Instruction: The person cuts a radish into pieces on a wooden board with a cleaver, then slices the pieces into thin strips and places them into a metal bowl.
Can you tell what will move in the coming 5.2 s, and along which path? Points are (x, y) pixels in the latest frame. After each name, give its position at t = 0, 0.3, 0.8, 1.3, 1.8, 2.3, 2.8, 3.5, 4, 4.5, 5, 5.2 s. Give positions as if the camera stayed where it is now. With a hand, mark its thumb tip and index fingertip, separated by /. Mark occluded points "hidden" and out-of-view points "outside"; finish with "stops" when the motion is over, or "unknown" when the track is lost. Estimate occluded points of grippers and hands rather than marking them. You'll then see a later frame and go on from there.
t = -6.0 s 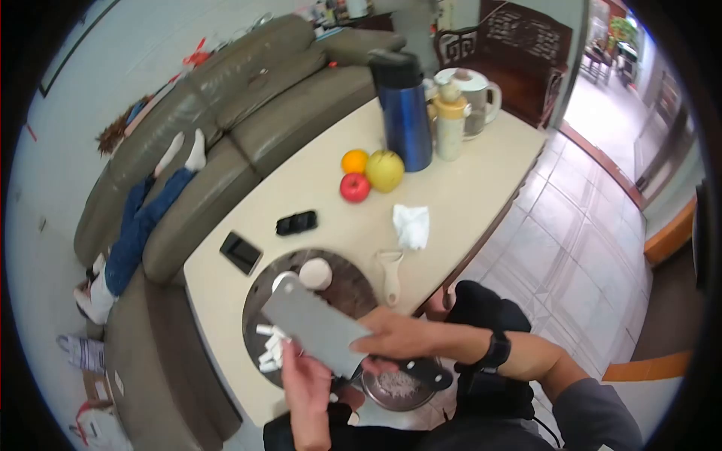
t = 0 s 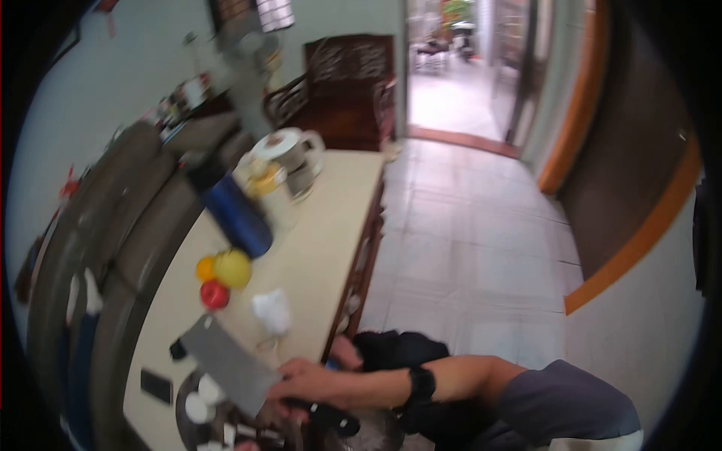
steel cleaver with black handle: (246, 378) (243, 359) (238, 366) (243, 365) (246, 361) (247, 362) (263, 400) outside outside outside outside outside
left hand: (252, 446)/(252, 445) (257, 445)/(253, 441) (266, 442)/(264, 437) (267, 443)/(254, 428) (269, 447)/(258, 433) (262, 434)/(256, 424) outside outside stops
right hand: (265, 392)/(277, 405) (266, 375)/(275, 388) (264, 377)/(274, 391) (267, 375)/(277, 388) (271, 371)/(278, 384) (273, 372)/(279, 383) (313, 417)/(323, 420) outside outside outside outside outside

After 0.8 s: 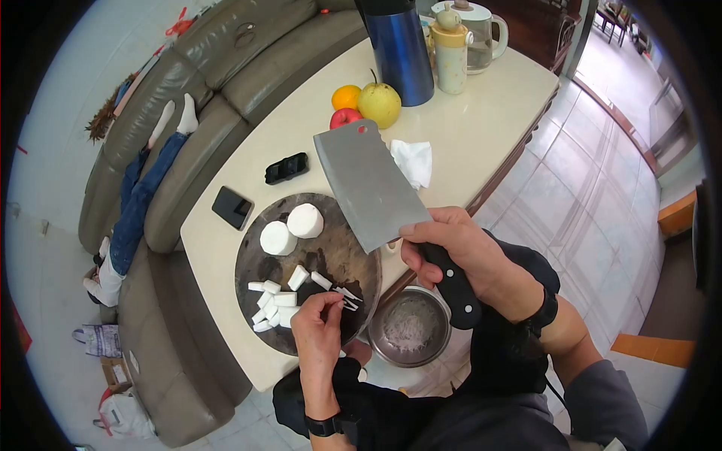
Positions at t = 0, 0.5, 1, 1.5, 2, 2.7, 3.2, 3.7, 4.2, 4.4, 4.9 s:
steel cleaver with black handle: (381, 203) (387, 204) (394, 200) (394, 202) (380, 256) (372, 338) (363, 343) (354, 333) (348, 339) (360, 331) (366, 326)
left hand: (337, 304)/(339, 297) (338, 306)/(333, 283) (339, 311)/(337, 291) (339, 294)/(339, 279) (332, 343)/(327, 331) (339, 338)/(334, 330) (341, 344)/(335, 331) (339, 341)/(334, 332) (339, 341)/(334, 334) (339, 339)/(332, 331) (314, 328)/(306, 318)
right hand: (409, 228)/(412, 251) (412, 227)/(414, 248) (420, 224)/(420, 243) (421, 226)/(420, 243) (429, 300)/(434, 307) (439, 375)/(428, 354) (430, 374)/(415, 350) (418, 369)/(411, 351) (411, 369)/(404, 355) (422, 364)/(418, 349) (421, 355)/(423, 345)

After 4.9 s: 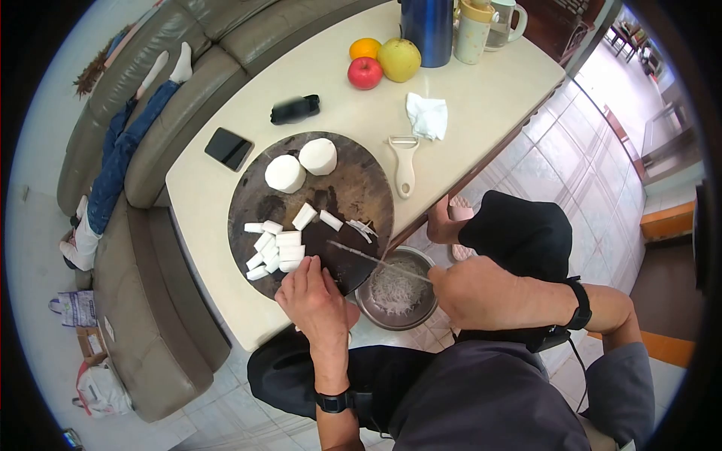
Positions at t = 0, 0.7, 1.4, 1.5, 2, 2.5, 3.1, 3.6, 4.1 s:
steel cleaver with black handle: (387, 265) (396, 254) (392, 267) (393, 270) (376, 262) (389, 263) (389, 262) (388, 265) (394, 257)
left hand: (322, 272)/(315, 259) (360, 269)/(369, 250) (357, 273)/(352, 262) stops
right hand: (445, 298)/(447, 286) (454, 291)/(457, 281) (463, 302)/(460, 286) (465, 302)/(460, 284) (446, 291)/(446, 280) (464, 290)/(458, 276) stops

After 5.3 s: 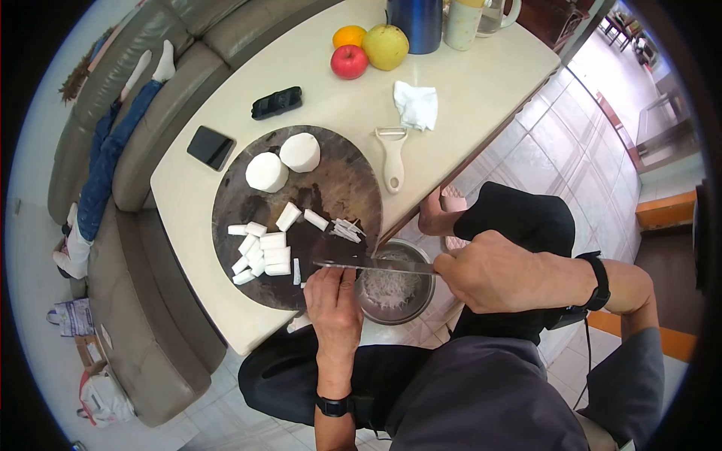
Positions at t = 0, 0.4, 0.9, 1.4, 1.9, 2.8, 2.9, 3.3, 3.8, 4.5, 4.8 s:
steel cleaver with black handle: (381, 266) (383, 263) (372, 267) (376, 265) (360, 266) (378, 261) (378, 253) (373, 248) (371, 251) (378, 268) (380, 269)
thin white radish slice: (297, 271) (297, 271) (297, 271) (297, 271) (297, 271) (295, 263) (296, 262) (309, 265) (326, 269) hidden hidden
left hand: (349, 288)/(350, 267) (351, 282)/(350, 271) (348, 284)/(350, 272) (351, 286)/(350, 273) (350, 285)/(352, 271) (306, 278)/(297, 265) (305, 279)/(298, 264) (320, 276)/(329, 255) (316, 279)/(314, 266) (347, 278)/(346, 267) (346, 279)/(346, 267)
right hand: (461, 289)/(462, 275) (466, 279)/(463, 265) (453, 285)/(449, 276) (459, 280)/(453, 269) (439, 284)/(430, 270) (454, 287)/(456, 275) (451, 282)/(454, 269) (445, 275)/(449, 264) (448, 278)/(449, 265) (460, 297)/(454, 282) (461, 300)/(455, 283)

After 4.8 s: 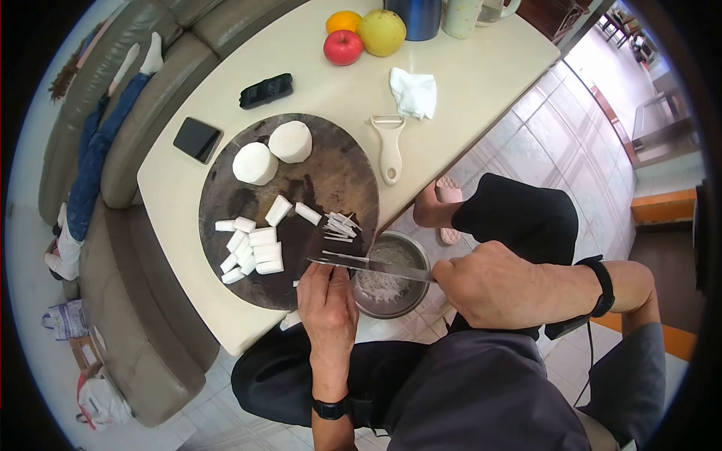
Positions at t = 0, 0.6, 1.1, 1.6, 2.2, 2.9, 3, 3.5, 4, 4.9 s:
steel cleaver with black handle: (378, 267) (348, 266) (364, 269) (351, 257) (343, 271) (364, 245) (363, 247) (371, 273) (371, 277) (367, 283)
left hand: (342, 277)/(341, 264) (341, 280)/(340, 272) (342, 279)/(339, 271) (342, 280)/(341, 266) (343, 281)/(343, 270) (316, 283)/(312, 272) (324, 278)/(321, 266) (327, 282)/(324, 271) (330, 282)/(327, 270) (328, 288)/(324, 278)
right hand: (465, 299)/(458, 281) (429, 295)/(423, 281) (449, 294)/(443, 279) (434, 285)/(429, 270) (425, 295)/(422, 284) (440, 276)/(438, 263) (437, 277)/(437, 264) (454, 301)/(450, 285) (454, 309)/(451, 292) (452, 318)/(447, 301)

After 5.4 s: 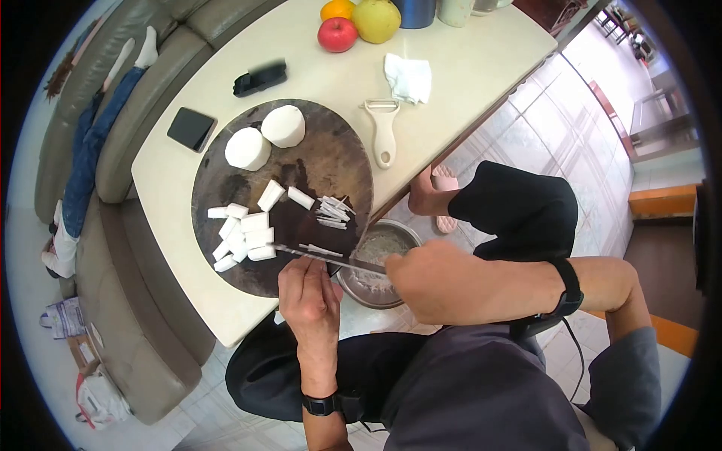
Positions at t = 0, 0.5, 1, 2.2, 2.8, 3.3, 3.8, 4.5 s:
steel cleaver with black handle: (338, 260) (348, 265) (330, 246) (327, 251) (362, 235) (361, 234) (394, 266) (398, 208)
left hand: (321, 271)/(319, 262) (321, 271)/(317, 263) (320, 269)/(320, 260) (319, 266)/(317, 257) (299, 247)/(299, 245) (312, 234)/(317, 210) (292, 240)/(285, 220) (283, 278)/(282, 256)
right hand: (419, 294)/(412, 283) (432, 300)/(426, 283) (400, 276)/(401, 264) (398, 279)/(398, 266) (408, 263)/(418, 280) (404, 264)/(407, 278) (445, 290)/(452, 304) (436, 225)/(440, 241)

